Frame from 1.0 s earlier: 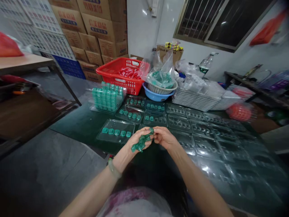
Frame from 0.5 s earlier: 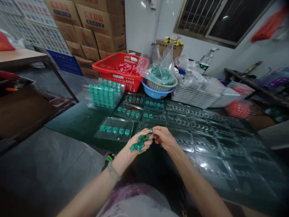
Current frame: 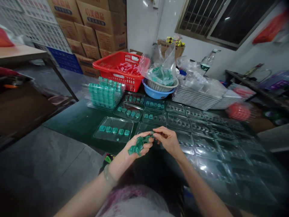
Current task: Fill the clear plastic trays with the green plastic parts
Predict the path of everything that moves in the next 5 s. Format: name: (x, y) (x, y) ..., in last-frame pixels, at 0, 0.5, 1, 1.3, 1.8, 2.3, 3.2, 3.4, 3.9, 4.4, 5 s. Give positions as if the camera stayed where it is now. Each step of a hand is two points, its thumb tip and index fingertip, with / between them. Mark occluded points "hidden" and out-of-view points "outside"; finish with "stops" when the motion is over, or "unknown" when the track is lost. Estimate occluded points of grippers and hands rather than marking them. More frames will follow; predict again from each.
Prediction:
handful of green plastic parts: (138, 146) (137, 142) (138, 141) (135, 140) (140, 138) (144, 137) (144, 140) (146, 139) (146, 138) (147, 141) (144, 142)
small green plastic part: (153, 134) (156, 117) stops
small green plastic part: hidden hidden hidden hidden hidden (150, 126) (152, 126) (153, 128) (154, 125) (156, 130) (155, 130)
small green plastic part: hidden hidden hidden hidden hidden hidden hidden (158, 134) (159, 138) (158, 144) (158, 144)
left hand: (149, 133)/(150, 137) (144, 131)/(147, 131) (144, 129)/(147, 129) (141, 129)/(144, 129) unknown
right hand: (155, 135)/(153, 132) (158, 116)/(156, 114) (155, 118)/(153, 118) (159, 113)/(155, 111) (146, 131)/(143, 131) (154, 122)/(153, 125) (155, 126)/(153, 125) (155, 127)/(153, 125) (157, 125)/(157, 127) (157, 127)/(157, 129) (156, 129)/(157, 131)

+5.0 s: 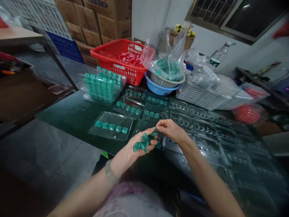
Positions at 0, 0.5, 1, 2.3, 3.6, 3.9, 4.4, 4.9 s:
handful of green plastic parts: (143, 143) (142, 142) (142, 140) (146, 143) (147, 148) (145, 147) (147, 147) (144, 145)
small green plastic part: (156, 131) (155, 131) (165, 115) (161, 116) stops
small green plastic part: hidden hidden hidden (154, 132) (156, 137) (157, 131) (158, 133) (166, 117)
left hand: (154, 129)/(156, 132) (154, 129)/(155, 131) (151, 127)/(155, 127) (152, 126)/(156, 132) (158, 135)/(157, 136) (157, 143)/(157, 137) (162, 137)/(162, 139) (157, 131)/(159, 136)
right hand: (157, 129)/(157, 131) (160, 132)/(155, 128) (167, 116)/(165, 113) (158, 130)/(157, 133) (162, 135)/(162, 138) (161, 134)/(158, 131) (163, 135)/(160, 133) (167, 117)/(166, 116)

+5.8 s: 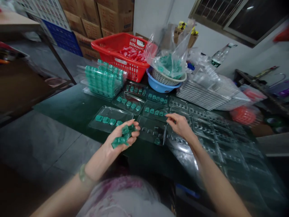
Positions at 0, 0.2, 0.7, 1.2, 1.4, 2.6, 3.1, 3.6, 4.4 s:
handful of green plastic parts: (123, 136) (111, 139) (111, 143) (128, 149) (134, 150) hidden (127, 140) (129, 147) (134, 155)
small green plastic part: (158, 141) (158, 141) (157, 142) (156, 142) (157, 142) hidden (158, 139) (158, 141) (150, 137)
left hand: (134, 123)/(136, 125) (124, 125)/(126, 126) (123, 127)/(126, 129) (139, 134)/(140, 136) (144, 136)/(146, 137) unknown
right hand: (168, 121)/(165, 116) (162, 138)/(158, 133) (162, 143)/(157, 138) (160, 145)/(156, 142) (159, 145)/(155, 140) (188, 83)/(190, 81) (169, 108)/(166, 108) (159, 145)/(157, 142) (156, 144)/(151, 139)

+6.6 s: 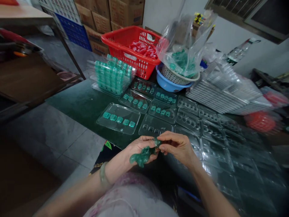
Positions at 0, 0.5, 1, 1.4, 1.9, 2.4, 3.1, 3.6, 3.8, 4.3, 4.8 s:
handful of green plastic parts: (142, 156) (138, 157) (116, 157) (123, 153) (133, 150) (137, 150) (136, 154) (141, 153) (142, 155) (145, 157) (142, 154)
small green plastic part: (157, 142) (155, 130) (144, 127) (143, 128) (144, 128) stops
small green plastic part: hidden hidden hidden hidden (141, 135) (147, 139) (150, 136) (153, 135) (156, 138) (157, 140) (155, 139)
left hand: (159, 144)/(160, 142) (153, 138)/(157, 148) (133, 137)/(135, 146) (134, 131)/(138, 139) (138, 127)/(147, 133) (146, 130)/(149, 139) (149, 137)/(150, 140) (153, 134)/(153, 137) (157, 137)/(155, 142) (158, 141)/(158, 147) (157, 140)/(156, 143)
right hand: (162, 147)/(159, 140) (157, 132)/(155, 127) (146, 127)/(146, 126) (144, 127)/(145, 127) (145, 136)/(142, 132) (152, 137)/(151, 137) (154, 135)/(154, 137) (158, 135)/(158, 136) (158, 136)/(159, 138) (160, 139)/(160, 140) (159, 142)/(157, 137)

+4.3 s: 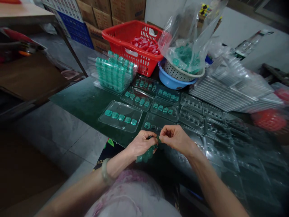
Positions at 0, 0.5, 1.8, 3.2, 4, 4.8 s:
handful of green plastic parts: (146, 155) (143, 152) (132, 155) (146, 153) (138, 153) (148, 146)
small green plastic part: (158, 139) (156, 137) (151, 127) stops
small green plastic part: hidden hidden hidden (159, 136) (159, 128) (159, 129)
left hand: (160, 139)/(159, 145) (158, 138)/(157, 142) (147, 135)/(150, 144) (158, 138)/(160, 135) (150, 138)/(153, 140) (154, 151)/(154, 133)
right hand: (162, 137)/(162, 139) (161, 140)/(158, 135) (153, 128)/(153, 128) (162, 134)/(162, 137) (161, 129)/(159, 127) (146, 157)/(143, 151)

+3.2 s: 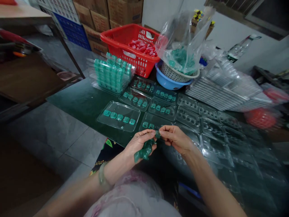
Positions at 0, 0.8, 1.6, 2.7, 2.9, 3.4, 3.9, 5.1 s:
handful of green plastic parts: (144, 151) (137, 151) (147, 143) (150, 149) (150, 146) (150, 149) (146, 151) (149, 145)
small green plastic part: (158, 134) (157, 127) stops
small green plastic part: hidden hidden hidden (159, 136) (159, 137) (161, 137) (163, 129) (163, 129)
left hand: (156, 136)/(158, 132) (149, 136)/(151, 138) (152, 148)/(152, 131) (159, 135)/(160, 135) (158, 136)/(161, 136) (160, 135)/(159, 135) (156, 140)/(158, 140) (153, 129)/(157, 134)
right hand: (160, 133)/(160, 135) (159, 128)/(157, 126) (145, 154)/(142, 149) (163, 134)/(158, 138) (162, 138)/(157, 136) (164, 141)/(161, 134) (166, 129)/(164, 127) (164, 133)/(164, 125)

